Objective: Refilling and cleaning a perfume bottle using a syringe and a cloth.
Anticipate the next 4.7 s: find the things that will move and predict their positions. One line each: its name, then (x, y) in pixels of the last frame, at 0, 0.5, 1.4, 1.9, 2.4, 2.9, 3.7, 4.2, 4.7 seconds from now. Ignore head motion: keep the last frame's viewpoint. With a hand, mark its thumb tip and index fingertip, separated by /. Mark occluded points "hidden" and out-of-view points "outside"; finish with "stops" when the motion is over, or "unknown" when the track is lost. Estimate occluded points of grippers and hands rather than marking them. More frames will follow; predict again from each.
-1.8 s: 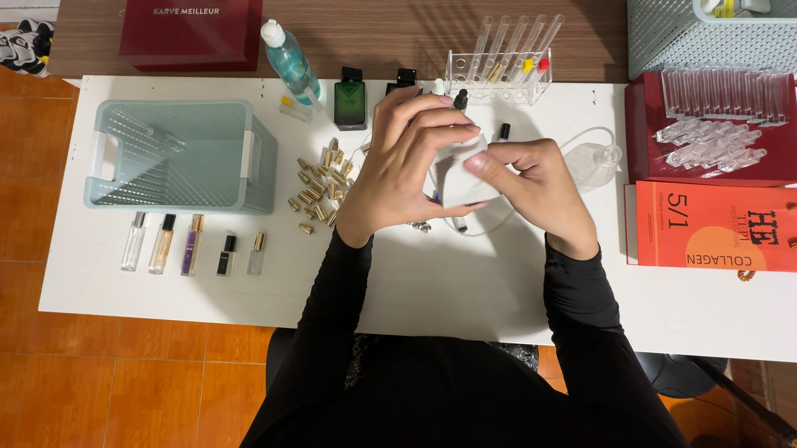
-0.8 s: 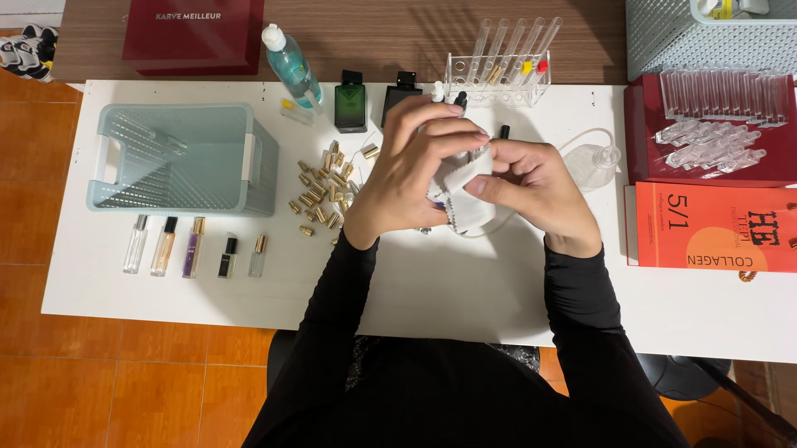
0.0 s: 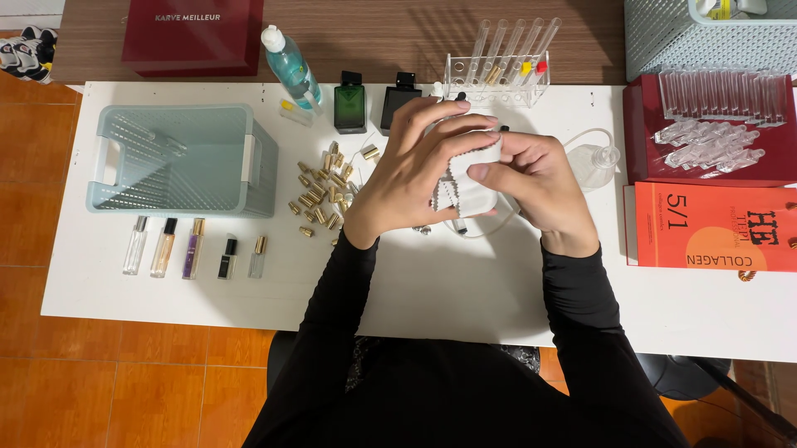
white cleaning cloth: (472, 180) (474, 154) (477, 155) (475, 149) (481, 157) (483, 156) (479, 153) (475, 162) (470, 168)
small clear glass perfume bottle: (455, 168) (456, 167) (457, 174) (461, 178) (457, 172) (475, 181) (474, 172) (465, 174) (470, 181)
left hand: (486, 212)/(486, 137) (481, 202)/(461, 125) (482, 214)/(467, 127) (479, 211)/(475, 134) (482, 212)/(473, 120) (488, 216)/(476, 128) (485, 201)/(483, 127) (480, 217)/(480, 127) (470, 205)/(462, 147)
right hand: (479, 171)/(471, 162) (484, 146)/(479, 162) (480, 153)/(472, 150) (474, 154)/(467, 152) (483, 151)/(477, 143) (489, 147)/(484, 171) (471, 165)/(463, 147) (483, 157)/(474, 154) (476, 158)/(467, 164)

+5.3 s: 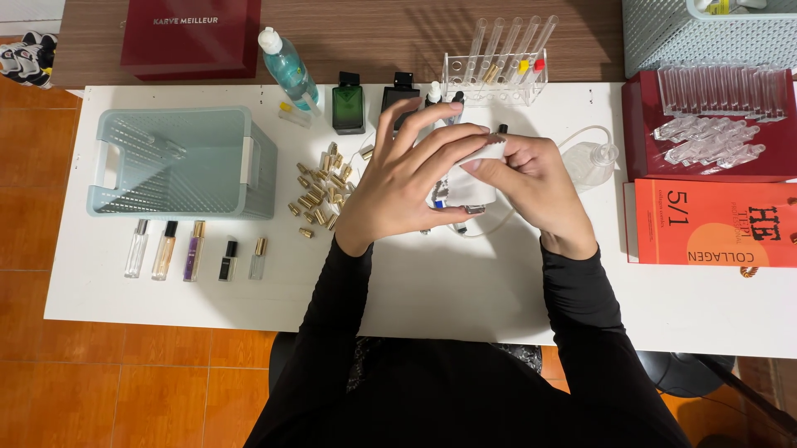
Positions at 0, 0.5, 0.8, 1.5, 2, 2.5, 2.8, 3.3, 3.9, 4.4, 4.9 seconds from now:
white cleaning cloth: (483, 153) (477, 159) (476, 170) (459, 170) (455, 176) (449, 181) (446, 184) (463, 165) (451, 173) (457, 181) (460, 182)
small clear glass perfume bottle: (474, 180) (464, 174) (472, 185) (451, 139) (454, 141) (443, 147) (437, 156) (452, 138) (437, 141) (453, 147) (445, 145)
left hand: (474, 212)/(483, 141) (472, 206)/(477, 131) (477, 216)/(477, 142) (471, 164)/(448, 101) (471, 172)/(453, 109) (452, 181)/(445, 121) (463, 200)/(438, 125) (468, 185)/(453, 118) (449, 185)/(439, 112) (466, 197)/(455, 126) (469, 209)/(458, 139)
right hand: (473, 166)/(465, 159) (475, 160)/(468, 157) (480, 157)/(471, 164) (466, 172)/(459, 161) (459, 184)/(453, 175) (453, 188)/(448, 179) (460, 195)/(447, 186) (458, 168)/(454, 153) (453, 186)/(445, 170) (456, 180)/(451, 172) (456, 180)/(449, 174)

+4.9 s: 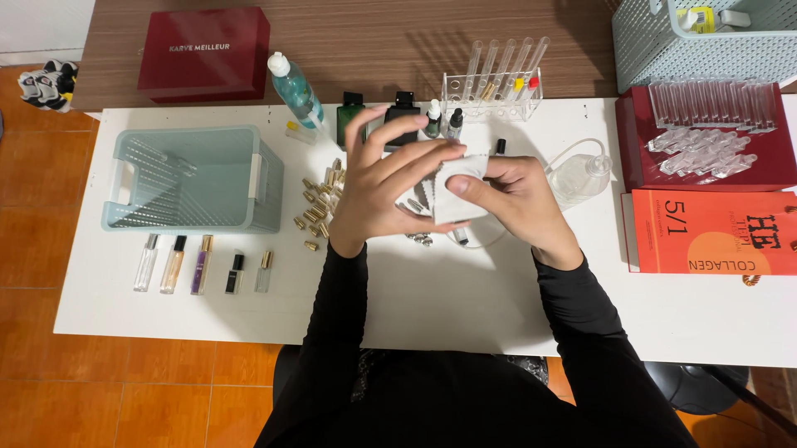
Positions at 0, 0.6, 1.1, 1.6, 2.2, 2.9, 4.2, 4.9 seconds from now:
white cleaning cloth: (458, 189) (443, 190) (461, 185) (452, 183) (458, 188) (460, 166) (452, 160) (517, 134)
small clear glass perfume bottle: (442, 154) (433, 152) (455, 149) (439, 146) (443, 153) (447, 160) (430, 157) (485, 159)
left hand: (467, 215)/(455, 147) (438, 185)/(431, 124) (460, 194)/(452, 126) (460, 180)/(438, 118) (472, 209)/(477, 149) (476, 197)/(452, 127) (467, 182)/(438, 122) (476, 173)/(468, 146)
right hand: (454, 188)/(447, 182) (445, 195)/(440, 186) (460, 192)/(451, 181) (452, 188)/(446, 177) (459, 186)/(451, 179) (470, 163)/(453, 172) (454, 161)/(446, 154) (531, 131)/(509, 133)

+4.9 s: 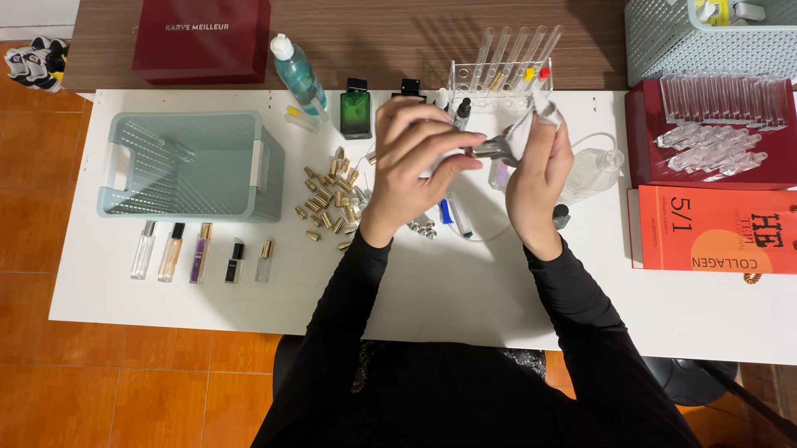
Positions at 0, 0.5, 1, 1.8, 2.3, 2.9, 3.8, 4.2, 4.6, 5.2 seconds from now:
white cleaning cloth: (528, 124) (501, 129) (501, 226) (504, 231) (503, 244) (677, 216) (667, 247) stops
small clear glass perfume bottle: (493, 149) (493, 151) (275, 109) (148, 147) (175, 149) stops
plastic syringe: (460, 217) (460, 217) (460, 217) (460, 217) (460, 217) (460, 217) (460, 207) (508, 189) (573, 186) (553, 197)
clear tube with blue valve: (446, 212) (446, 212) (446, 212) (446, 212) (446, 212) (446, 212) (437, 212) (449, 229) (437, 213) (444, 204)
left hand: (485, 164)/(478, 136) (501, 161)/(490, 138) (272, 114)/(257, 101) (158, 148)/(143, 151) (177, 148)/(158, 143) (429, 163)/(427, 153) (440, 142)/(440, 141) (454, 177)/(446, 168) (458, 175)/(461, 163) (470, 170)/(473, 158)
right hand: (542, 122)/(518, 123) (509, 128)/(490, 132) (520, 204)/(511, 217) (496, 214)/(486, 228) (490, 237)/(484, 239) (687, 232)/(687, 214) (451, 216)/(457, 191) (495, 209)/(501, 180) (564, 196)/(596, 188) (538, 199)/(552, 173)

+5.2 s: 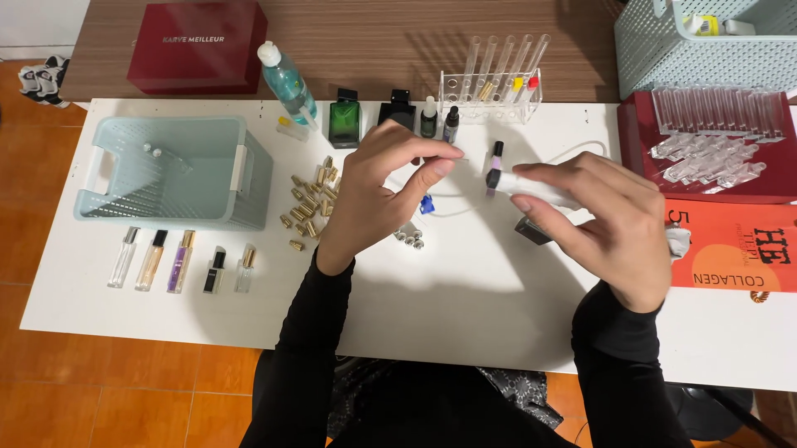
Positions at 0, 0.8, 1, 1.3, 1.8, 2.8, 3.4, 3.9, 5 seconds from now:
plastic syringe: (533, 190) (523, 198) (518, 205) (517, 210) (641, 211) (675, 175) (479, 161) (475, 173) (489, 182)
clear tube with blue valve: (426, 204) (424, 214) (412, 200) (445, 203) (459, 180) (476, 142) (389, 128) (404, 143) (413, 135)
left hand: (451, 166)/(453, 153) (442, 168)/(448, 166) (432, 166)/(444, 174) (428, 172)/(447, 172) (453, 169)/(465, 171) (469, 183)/(470, 154) (428, 147)/(480, 153) (412, 133)/(449, 164) (417, 109)/(448, 140)
right hand: (521, 198)/(534, 170) (500, 203)/(515, 180) (497, 212)/(514, 193) (496, 214)/(517, 196) (607, 207)/(630, 200) (655, 170)/(696, 145) (495, 195)/(507, 196) (473, 222)/(483, 227) (498, 247)/(507, 254)

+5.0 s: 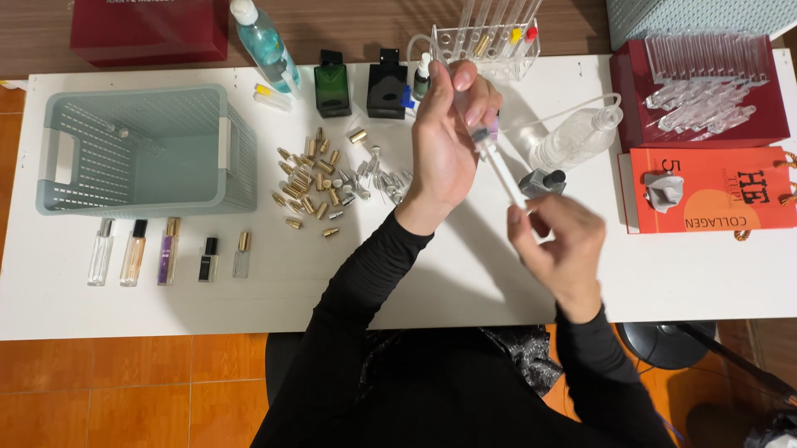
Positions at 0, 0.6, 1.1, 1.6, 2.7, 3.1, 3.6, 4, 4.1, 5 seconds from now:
plastic syringe: (486, 143) (574, 101) (575, 126) (553, 131) (622, 72) (627, 120) (625, 128) (625, 123) (623, 112) (621, 124)
clear tube with blue valve: (407, 97) (458, 100) (483, 224) (518, 224) (484, 185) (478, 161) (458, 174) (477, 158) (490, 164) (474, 158)
left hand: (427, 62)/(462, 96) (503, 131)/(516, 164) (515, 156)/(525, 159) (532, 160)/(528, 159) (504, 138)/(518, 148) (514, 150)/(514, 145) (514, 152)/(516, 144) (514, 146)/(515, 132) (511, 141)/(513, 128) (514, 149)/(514, 136)
right hand: (514, 207)/(523, 213) (688, 113)/(674, 130) (658, 87)/(621, 89) (661, 62)/(600, 82) (689, 56)/(630, 74) (785, 128)/(659, 161) (768, 117)/(654, 149) (758, 119)/(656, 143) (754, 108)/(650, 134) (759, 125)/(656, 148)

